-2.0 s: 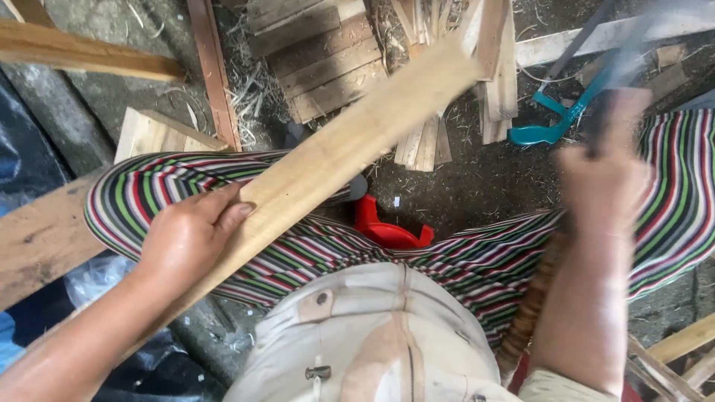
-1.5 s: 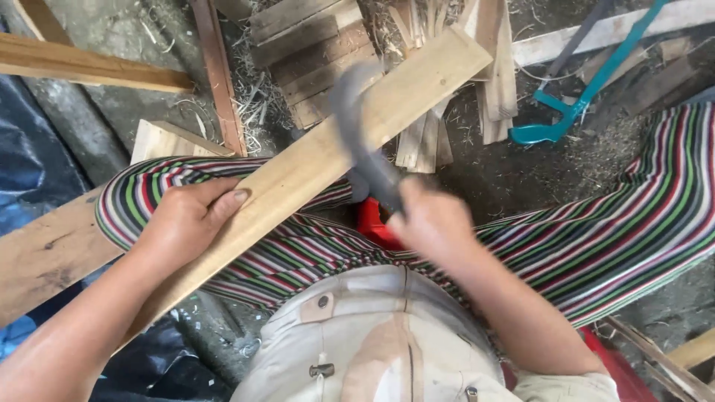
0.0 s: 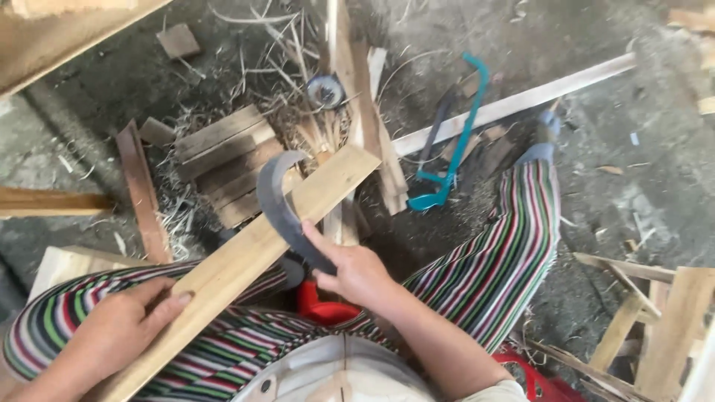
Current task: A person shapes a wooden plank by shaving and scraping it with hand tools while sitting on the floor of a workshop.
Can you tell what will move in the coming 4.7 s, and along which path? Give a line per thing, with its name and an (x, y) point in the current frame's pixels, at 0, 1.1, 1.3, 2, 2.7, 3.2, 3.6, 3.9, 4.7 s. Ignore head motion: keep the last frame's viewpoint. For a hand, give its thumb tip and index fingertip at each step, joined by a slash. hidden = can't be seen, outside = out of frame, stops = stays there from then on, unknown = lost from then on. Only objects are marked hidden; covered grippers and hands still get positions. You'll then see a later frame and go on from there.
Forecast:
long pale wooden plank: (240, 264) (201, 239) (215, 280) (239, 295) (237, 316) (244, 299) (287, 293) (284, 299) (282, 290)
long-handled curved sickle: (297, 238) (327, 214) (290, 253) (281, 271) (299, 264) (329, 222) (374, 186) (364, 193) (353, 197)
left hand: (184, 302)/(172, 298) (181, 265)/(158, 274) (214, 241)/(214, 244) (233, 251)/(240, 257) (259, 280)/(242, 261) (249, 257)/(260, 263) (270, 285)/(281, 284) (269, 292)/(281, 285) (276, 322)/(278, 272)
right hand: (321, 279)/(306, 226) (348, 251)/(339, 195) (317, 290)/(308, 235) (309, 300)/(302, 235) (323, 289)/(299, 246) (339, 249)/(329, 242) (377, 207)/(376, 217) (369, 214)/(369, 224) (357, 232)/(355, 240)

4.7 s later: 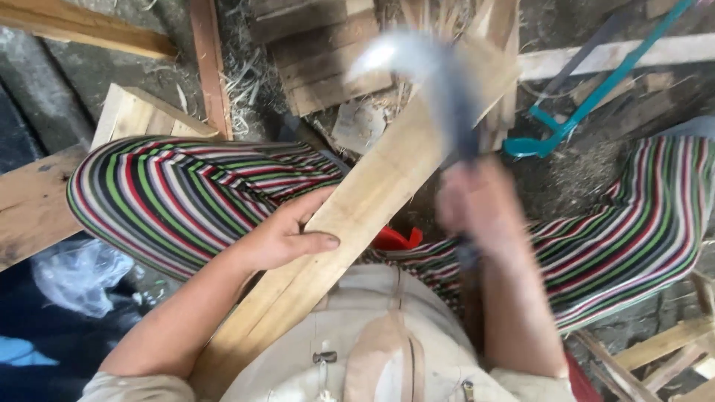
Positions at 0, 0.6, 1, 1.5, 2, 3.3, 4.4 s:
long pale wooden plank: (352, 214) (344, 212) (346, 208) (351, 209) (350, 206) (325, 171) (339, 199)
long-handled curved sickle: (460, 123) (393, 187) (431, 148) (427, 162) (457, 112) (419, 113) (444, 120)
left hand: (340, 247)/(350, 192) (334, 237)/(340, 184) (321, 233)/(338, 185) (324, 236)/(342, 185) (332, 226)/(341, 195) (291, 207)/(300, 183) (324, 206)/(325, 204)
right hand: (451, 168)/(444, 178) (400, 209)/(401, 217) (432, 184)/(429, 196) (428, 190)/(418, 207) (448, 148)/(442, 155) (419, 148)/(416, 151) (485, 137)/(480, 140)

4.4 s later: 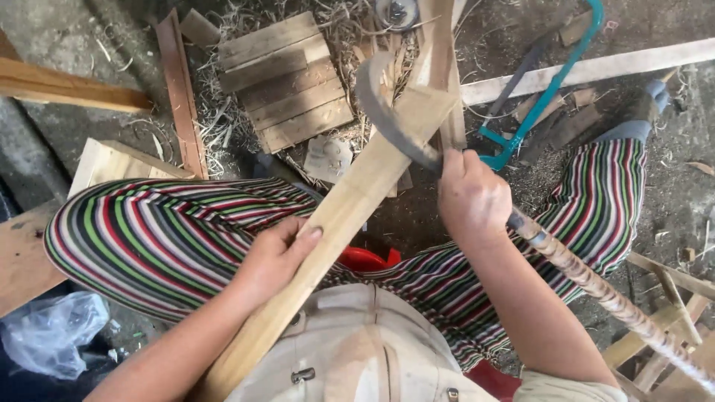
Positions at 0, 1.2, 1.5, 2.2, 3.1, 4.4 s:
long pale wooden plank: (332, 229) (320, 238) (317, 239) (319, 240) (328, 245) (322, 239)
long-handled curved sickle: (419, 151) (444, 124) (403, 165) (399, 157) (421, 134) (394, 173)
left hand: (318, 236)/(319, 235) (302, 248)/(304, 257) (306, 241)/(309, 258) (308, 247)/(308, 259) (319, 246)/(328, 273) (302, 249)/(302, 265)
right hand: (457, 163)/(453, 165) (474, 147)/(474, 152) (439, 174)/(444, 187) (441, 167)/(440, 174) (456, 149)/(454, 156) (435, 179)/(433, 188)

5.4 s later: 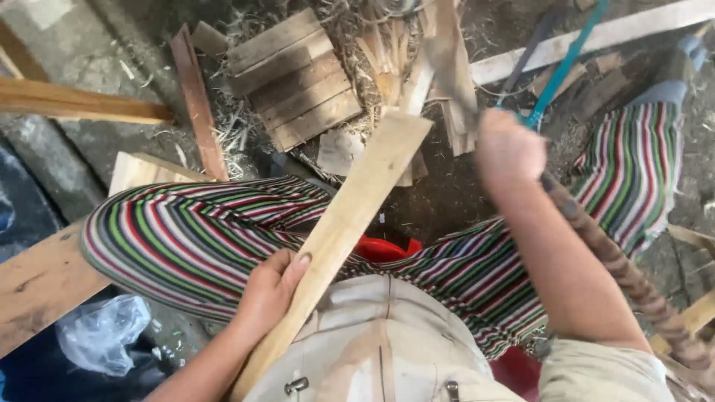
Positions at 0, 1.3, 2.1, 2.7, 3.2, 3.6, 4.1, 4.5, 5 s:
long pale wooden plank: (333, 240) (325, 242) (294, 241) (298, 265) (314, 249) (300, 252) (306, 237) (319, 233) (329, 228)
long-handled curved sickle: (464, 100) (469, 106) (353, 186) (408, 108) (432, 102) (412, 127) (410, 150) (365, 197) (366, 206)
left hand: (305, 260)/(306, 273) (308, 250)/(315, 276) (271, 269)/(298, 278) (300, 260)/(315, 278) (302, 243)/(309, 267) (286, 245)/(286, 264) (301, 218)/(300, 231) (322, 196)/(328, 220) (323, 200)/(333, 219)
right hand: (500, 126)/(498, 127) (495, 133)/(497, 136) (392, 176)/(398, 186) (446, 120)/(446, 132) (464, 119)/(462, 136) (458, 134)/(450, 148) (451, 174)/(450, 181) (398, 192)/(398, 189) (398, 188)/(406, 194)

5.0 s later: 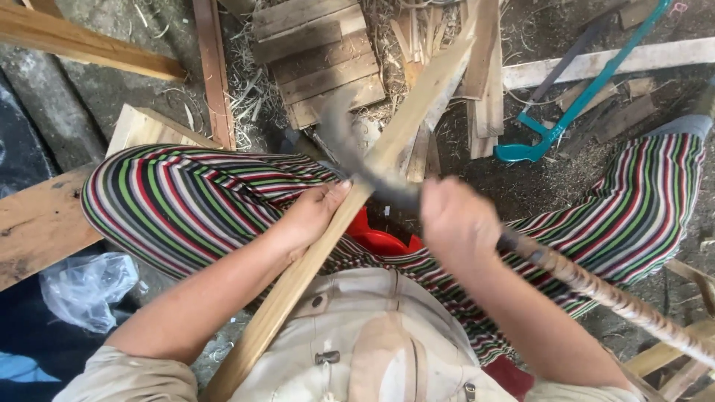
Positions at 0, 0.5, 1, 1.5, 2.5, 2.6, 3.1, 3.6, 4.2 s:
long pale wooden plank: (346, 210) (342, 207) (340, 212) (334, 215) (376, 195) (373, 187) (376, 184) (306, 128) (13, 11)
long-handled curved sickle: (393, 192) (398, 167) (379, 198) (388, 188) (504, 117) (441, 152) (496, 112) (662, 76) (533, 110)
left hand: (345, 181)/(350, 202) (346, 182)/(351, 201) (340, 193)/(347, 213) (338, 189)/(337, 202) (352, 242)/(359, 200) (350, 239)/(355, 198) (349, 250)/(357, 197) (289, 147)/(282, 127) unknown
right hand: (430, 179)/(435, 186) (437, 162)/(439, 174) (416, 190)/(418, 192) (431, 183)/(431, 195) (489, 144)/(479, 188) (439, 184)/(444, 200) (491, 128)/(486, 177) (631, 101)/(618, 112) (519, 136)/(509, 128)

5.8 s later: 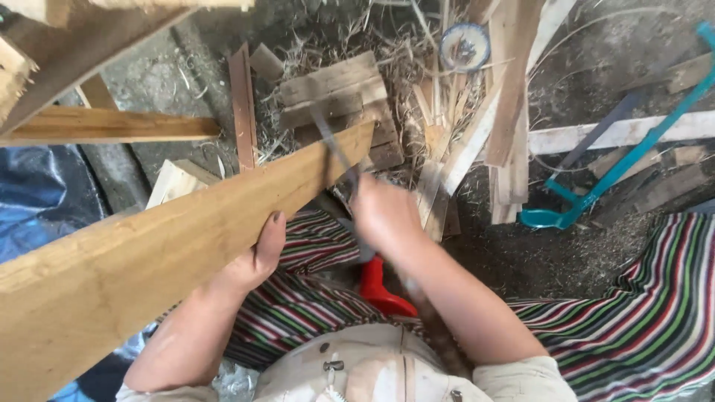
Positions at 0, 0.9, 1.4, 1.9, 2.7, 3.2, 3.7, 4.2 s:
long pale wooden plank: (179, 246) hidden outside outside stops
long-handled curved sickle: (346, 168) (408, 177) (413, 205) (430, 229) (582, 100) (583, 64) (567, 77) (567, 77)
small piece of sandpaper: (375, 192) (375, 192) (375, 192) (375, 192) (375, 192) (375, 192) (375, 192) (405, 181)
right hand: (361, 197)/(366, 195) (411, 203)/(422, 198) (419, 224)/(430, 203) (434, 267)/(439, 248) (550, 145)/(570, 137) (559, 102)/(596, 77) (382, 194)/(385, 191) (407, 197)/(407, 187)

